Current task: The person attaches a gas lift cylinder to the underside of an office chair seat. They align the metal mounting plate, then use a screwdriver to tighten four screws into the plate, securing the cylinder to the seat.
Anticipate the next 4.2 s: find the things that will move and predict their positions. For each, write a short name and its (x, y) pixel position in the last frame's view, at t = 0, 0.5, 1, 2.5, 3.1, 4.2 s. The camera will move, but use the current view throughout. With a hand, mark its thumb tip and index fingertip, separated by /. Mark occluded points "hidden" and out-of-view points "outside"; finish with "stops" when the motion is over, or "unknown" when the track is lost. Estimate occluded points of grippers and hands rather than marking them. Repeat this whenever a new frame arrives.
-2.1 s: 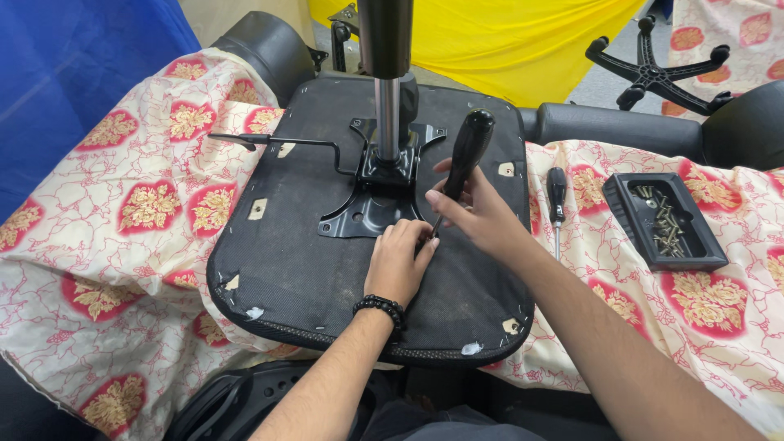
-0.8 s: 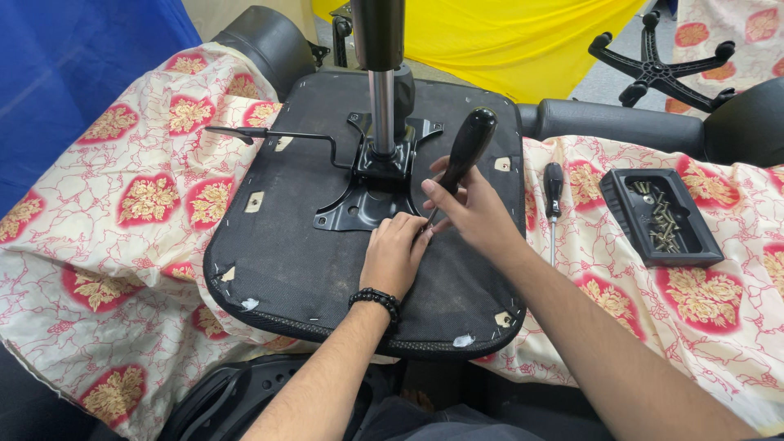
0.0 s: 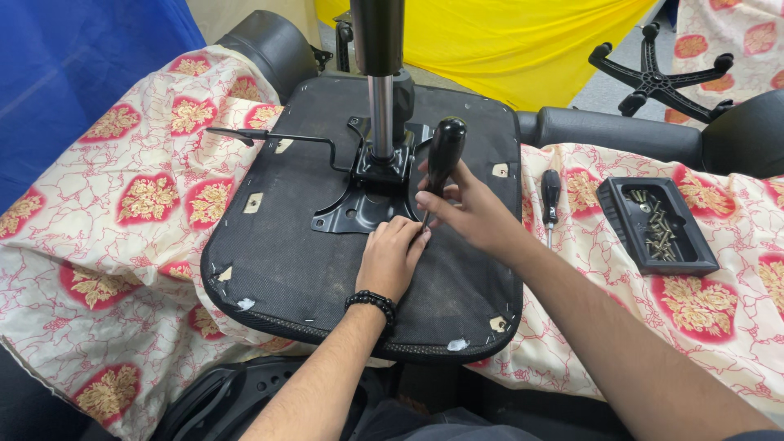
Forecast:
left hand: (428, 236)/(423, 229) (431, 220)/(426, 219) (434, 216)/(426, 215) (436, 220)/(430, 224) (442, 206)/(427, 212) (440, 215)/(427, 216)
right hand: (419, 200)/(421, 169) (421, 196)/(435, 167) (413, 173)/(436, 139) (442, 157)/(444, 105) (436, 168)/(425, 112) (435, 183)/(455, 148)

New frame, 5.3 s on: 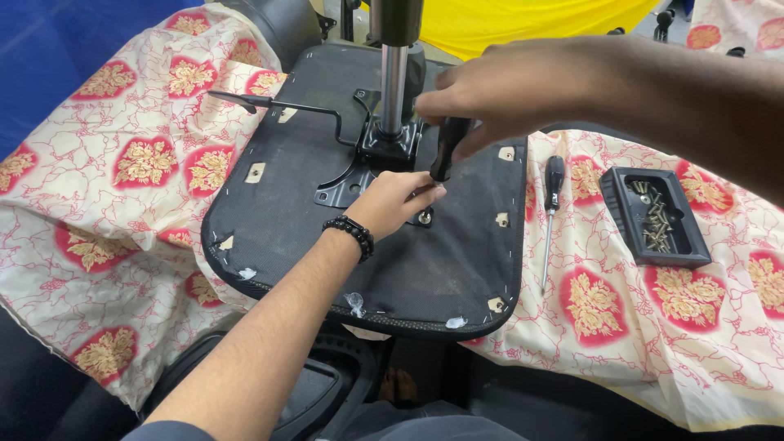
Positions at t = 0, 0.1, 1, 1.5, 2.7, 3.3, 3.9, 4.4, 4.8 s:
short black-handled screwdriver: (446, 149) (412, 151) (233, 81) hidden hidden (220, 148) (265, 181) (230, 173) (238, 171)
left hand: (442, 194)/(436, 193) (438, 197)/(431, 193) (425, 213)/(421, 209) (424, 216)/(420, 213) (424, 223)/(419, 212) (424, 218)/(419, 212) (426, 213)/(425, 203) (447, 161)/(444, 146) (452, 178)/(447, 178)
right hand: (460, 161)/(446, 120) (461, 160)/(439, 133) (442, 175)/(449, 142) (431, 168)/(463, 145) (441, 174)/(458, 148) (424, 171)/(441, 141) (418, 142)/(429, 129) (416, 90)/(403, 121) (405, 94)/(414, 140)

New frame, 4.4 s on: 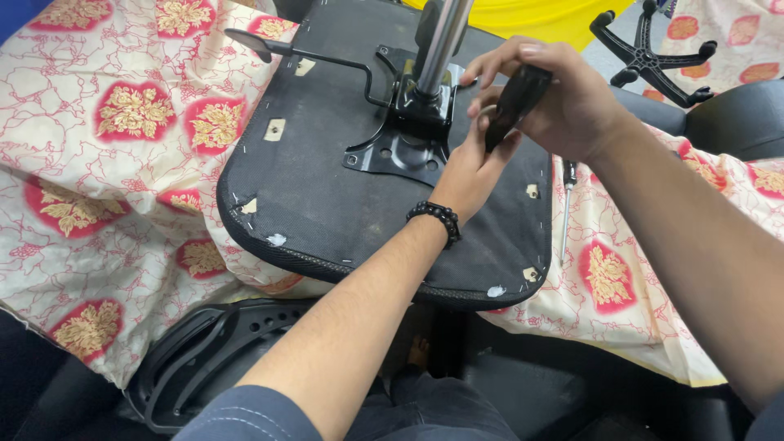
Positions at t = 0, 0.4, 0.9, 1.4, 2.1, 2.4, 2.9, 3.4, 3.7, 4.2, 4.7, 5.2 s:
short black-handled screwdriver: (505, 120) (537, 124) (601, 131) (729, 124) (675, 204) (680, 207) (655, 199) stops
long black-handled screwdriver: (568, 192) (568, 192) (568, 192) (568, 192) (568, 192) (568, 192) (612, 190) (776, 117) outside outside outside (705, 22)
left hand: (513, 133)/(503, 117) (508, 152)/(498, 152) (460, 201)/(458, 180) (476, 197)/(469, 188) (475, 196)/(469, 193) (475, 198)/(470, 194) (478, 200)/(473, 194) (473, 189)/(476, 180) (466, 188)/(472, 181) (469, 193)/(473, 183) (488, 159)/(493, 138) (511, 153)/(500, 145)
right hand: (524, 49)/(496, 84) (500, 54)/(500, 106) (569, 42)/(538, 98) (687, 35)/(631, 74) (598, 165)/(599, 162) (583, 176)/(594, 160) (558, 175)/(573, 184) (615, 85)/(615, 104) (600, 48)/(599, 81) (583, 49)/(587, 74) (566, 63)/(569, 75) (584, 43)/(550, 36)

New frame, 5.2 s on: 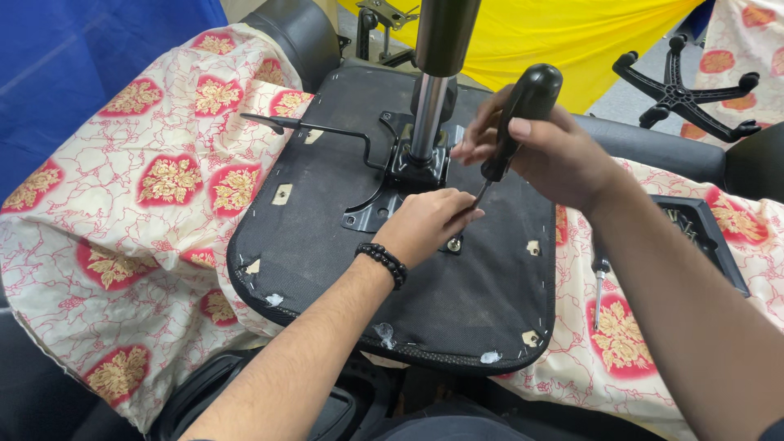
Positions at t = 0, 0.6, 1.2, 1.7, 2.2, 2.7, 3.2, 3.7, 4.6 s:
long black-handled screwdriver: (499, 162) (509, 158) (512, 165) (528, 171) (500, 179) (507, 186) (509, 174) (526, 177) (526, 163)
left hand: (482, 212)/(474, 204) (483, 216)/(473, 210) (484, 218)/(474, 210) (483, 224)/(474, 215) (477, 225)/(465, 220) (478, 227)/(466, 224) (482, 214)/(467, 218) (486, 221)/(471, 221) (489, 218)/(479, 217)
right hand: (513, 125)/(489, 116) (527, 95)/(515, 135) (510, 130)/(516, 145) (511, 97)/(518, 126) (501, 147)/(503, 163) (493, 111)/(500, 145) (500, 120)/(505, 139) (494, 118)/(504, 112) (497, 84)/(507, 107)

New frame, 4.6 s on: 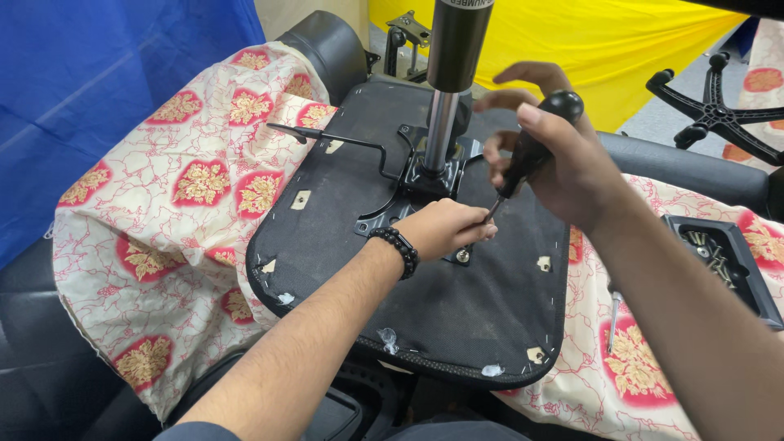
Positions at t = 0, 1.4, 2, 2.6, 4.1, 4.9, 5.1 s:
long black-handled screwdriver: (512, 179) (501, 191) (610, 205) (666, 319) (624, 280) stops
left hand: (496, 231)/(488, 230) (487, 236)/(488, 237) (429, 249)/(433, 229) (414, 211)/(380, 196) (610, 271)/(618, 262) (636, 299)/(639, 294) (630, 294)/(633, 289)
right hand: (494, 101)/(506, 124) (506, 111)/(513, 146) (693, 129)/(664, 168) outside/(744, 342) (747, 300)/(745, 291) (728, 294)/(731, 289) (740, 287)/(741, 282)

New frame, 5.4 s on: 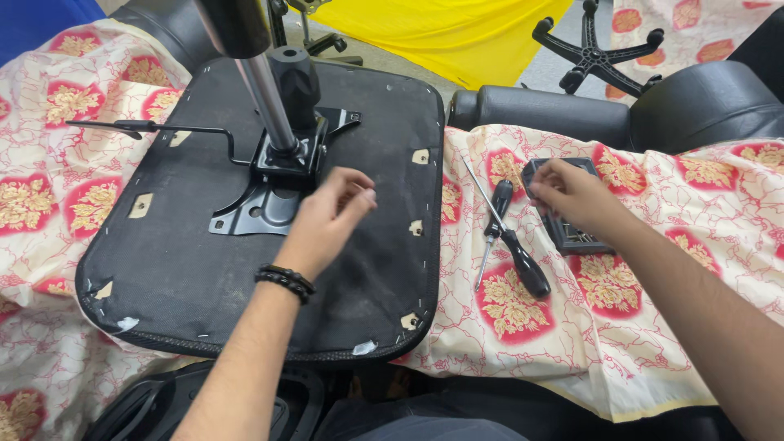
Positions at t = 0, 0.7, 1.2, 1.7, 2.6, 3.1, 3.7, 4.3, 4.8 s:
brass screw: (534, 200) (337, 67) (307, 70) (280, 74) (276, 102) (276, 99) (277, 105) stops
left hand: (369, 195)/(367, 187) (222, 96)/(228, 89) (250, 115)/(255, 115) (249, 119)/(250, 116) (265, 142)/(261, 130) stops
right hand: (534, 190)/(535, 189) (340, 61)/(339, 64) (308, 47)/(301, 51) (288, 57)/(278, 68) (277, 98)/(276, 102) (277, 96)/(271, 97) (275, 98)/(278, 97) (275, 96)/(275, 99) (272, 103)/(277, 102)

